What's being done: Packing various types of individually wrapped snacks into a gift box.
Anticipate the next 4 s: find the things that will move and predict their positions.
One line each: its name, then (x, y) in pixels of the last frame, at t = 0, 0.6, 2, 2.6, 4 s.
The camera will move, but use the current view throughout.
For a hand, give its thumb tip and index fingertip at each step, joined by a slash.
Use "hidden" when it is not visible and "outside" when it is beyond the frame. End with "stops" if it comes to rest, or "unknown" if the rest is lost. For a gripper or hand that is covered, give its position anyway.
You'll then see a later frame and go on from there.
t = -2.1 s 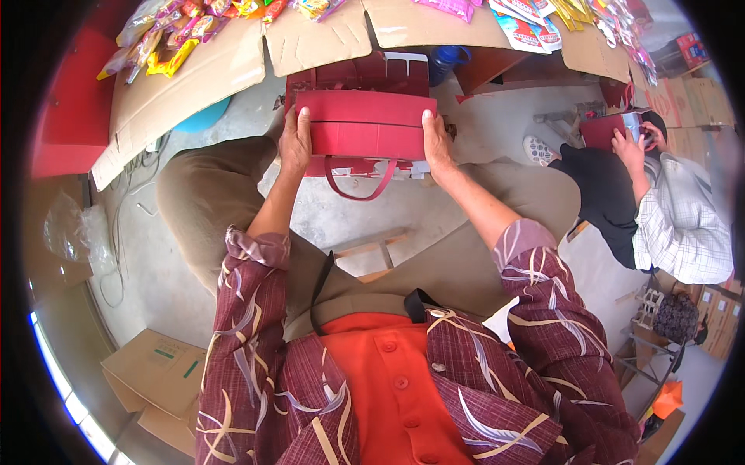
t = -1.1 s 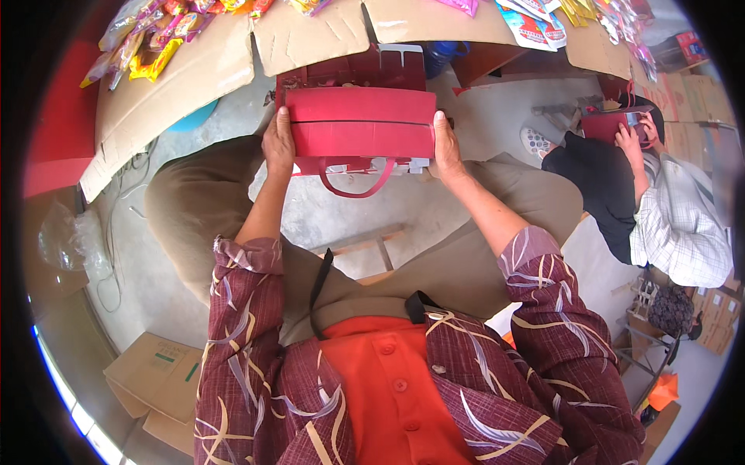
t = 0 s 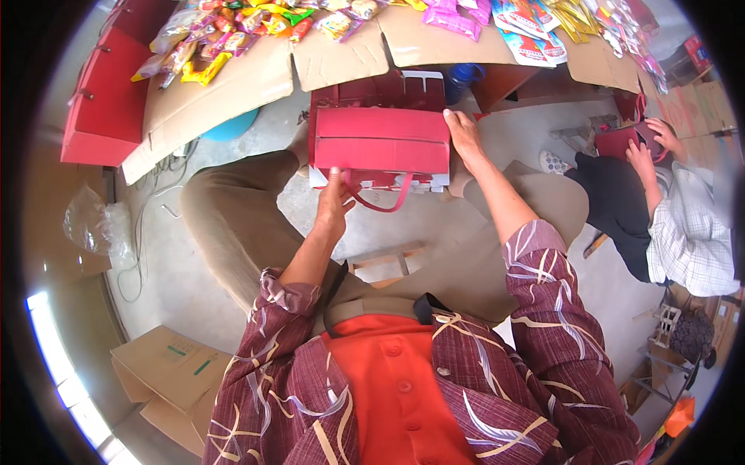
maroon gift box with ribbon handles: (382, 139) (384, 151) (380, 174) (381, 175) (351, 112)
left hand: (334, 168)/(351, 173) (337, 173)/(342, 171) (370, 195)/(347, 182) (381, 215)/(368, 196) (376, 246)/(319, 198)
right hand: (447, 110)/(445, 116) (444, 122)/(442, 138) (422, 171)/(419, 176) (425, 175)/(419, 171) (451, 138)/(425, 135)

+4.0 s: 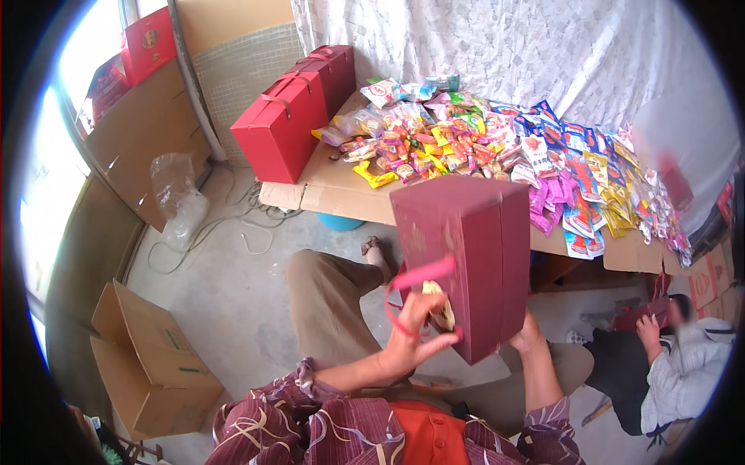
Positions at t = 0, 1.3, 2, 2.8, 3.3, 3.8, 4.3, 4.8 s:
maroon gift box with ribbon handles: (466, 262) (464, 187) (443, 175) (458, 200) (453, 191) (446, 183) (442, 176) (436, 162)
white and blue snack bags: (404, 90) (404, 90) (404, 90) (432, 89) (444, 99) stops
purple and yellow clear snack packets: (353, 123) (353, 123) (364, 122) (343, 127) (363, 130) (398, 125) (373, 136) (373, 136)
left hand: (458, 342)/(443, 300) (366, 215)/(389, 209) (347, 119)/(337, 107) (415, 90)/(411, 91) (381, 97)/(375, 96) (390, 128)/(380, 127) (402, 180)/(403, 187) (422, 253)/(430, 203)
right hand: (512, 298)/(495, 293) (435, 276)/(462, 223) (437, 284)/(465, 238) (452, 301)/(472, 260) (447, 297)/(475, 254) (450, 293)/(479, 246) (468, 272)/(508, 228) (468, 275)/(505, 217)

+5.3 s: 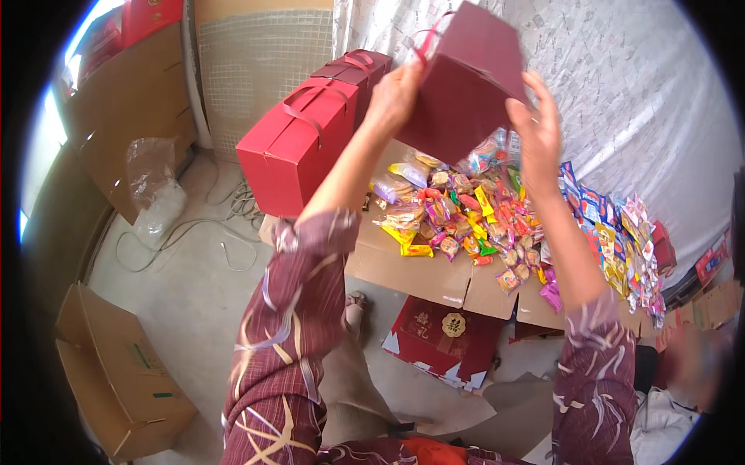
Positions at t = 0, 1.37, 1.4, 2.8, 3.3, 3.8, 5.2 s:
maroon gift box with ribbon handles: (463, 84) (398, 109) (392, 112) (417, 119) stops
maroon gift box with gold emblem: (445, 337) (445, 337) (445, 337) (445, 337) (445, 337) (445, 337) (514, 347)
left hand: (414, 66)/(417, 70) (271, 183)/(264, 175) (272, 183)/(264, 175) (478, 269)/(481, 239) (387, 342)/(383, 339) (389, 336)/(385, 335) (433, 343)/(433, 346)
right hand: (510, 102)/(531, 73) (395, 151)/(406, 137) (393, 153)/(406, 137) (528, 340)/(520, 339) (524, 366)/(523, 363) (524, 368)/(523, 364) (519, 377)/(523, 364)

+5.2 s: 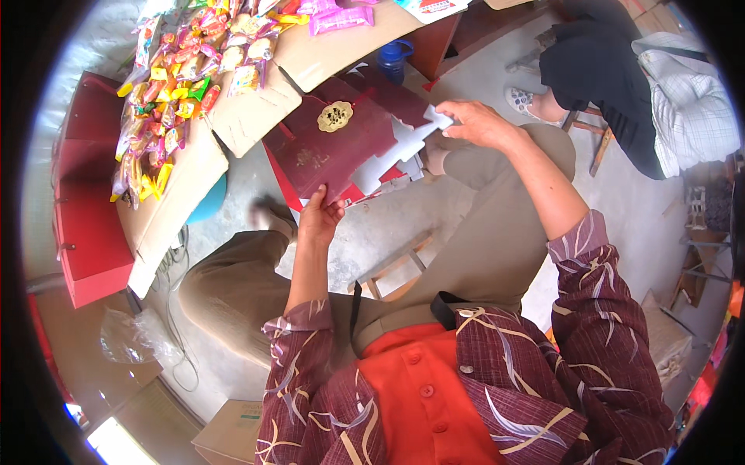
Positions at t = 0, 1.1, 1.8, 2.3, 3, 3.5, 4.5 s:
maroon gift box with gold emblem: (343, 134) (352, 161) (332, 158) (336, 148) stops
left hand: (321, 186)/(327, 187) (261, 185)/(288, 180) (277, 185)/(260, 165) (282, 180)/(271, 151) (268, 198)/(253, 181) (299, 197)/(282, 177) (287, 167)/(264, 152)
right hand: (449, 132)/(440, 112) (408, 112)/(420, 108) (378, 122)/(370, 87) (381, 125)/(377, 89) (378, 123)/(389, 99) (392, 118)/(393, 104) (395, 126)/(386, 104)

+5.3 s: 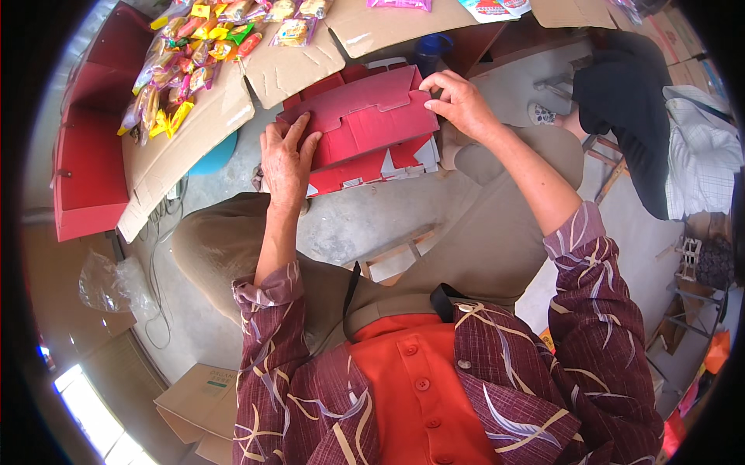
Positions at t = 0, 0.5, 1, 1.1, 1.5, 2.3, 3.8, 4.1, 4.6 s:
maroon gift box with gold emblem: (355, 116) (355, 120) (359, 115) (360, 115) (355, 123) (353, 127) (347, 131) (358, 151) (381, 163)
left hand: (318, 136)/(307, 115) (310, 131)/(298, 117) (322, 134)/(312, 115) (335, 141)/(326, 118) (349, 148)/(344, 121) (369, 163)/(365, 129) (314, 144)/(262, 132) (261, 144)/(282, 144) (288, 154)/(304, 165)
right hand: (429, 105)/(424, 91) (430, 106)/(432, 103) (427, 105)/(425, 93) (429, 107)/(429, 98) (423, 109)/(431, 117) (380, 91)/(388, 84) (400, 86)/(412, 75) (426, 78)/(414, 98) (444, 108)/(434, 123)

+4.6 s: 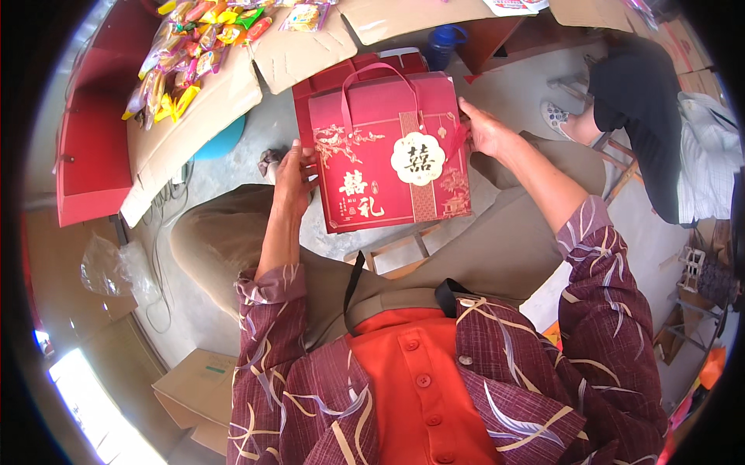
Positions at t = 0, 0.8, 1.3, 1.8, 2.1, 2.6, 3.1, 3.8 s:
maroon gift box with gold emblem: (390, 153) (368, 113) (371, 111) (373, 113) (374, 114) (365, 107) (392, 124) (387, 118)
left hand: (295, 140)/(311, 153) (291, 135)/(302, 138) (295, 134)/(295, 131) (284, 136)/(287, 134) (283, 134)/(273, 124) (341, 149)/(339, 130) (370, 156)/(368, 140) (391, 167)/(389, 151)
right hand: (457, 100)/(446, 115) (431, 109)/(442, 94) (426, 103)/(435, 82) (460, 99)/(449, 93) (454, 88)/(456, 73) (413, 77)/(403, 53) (416, 70)/(419, 71) (332, 25)/outside

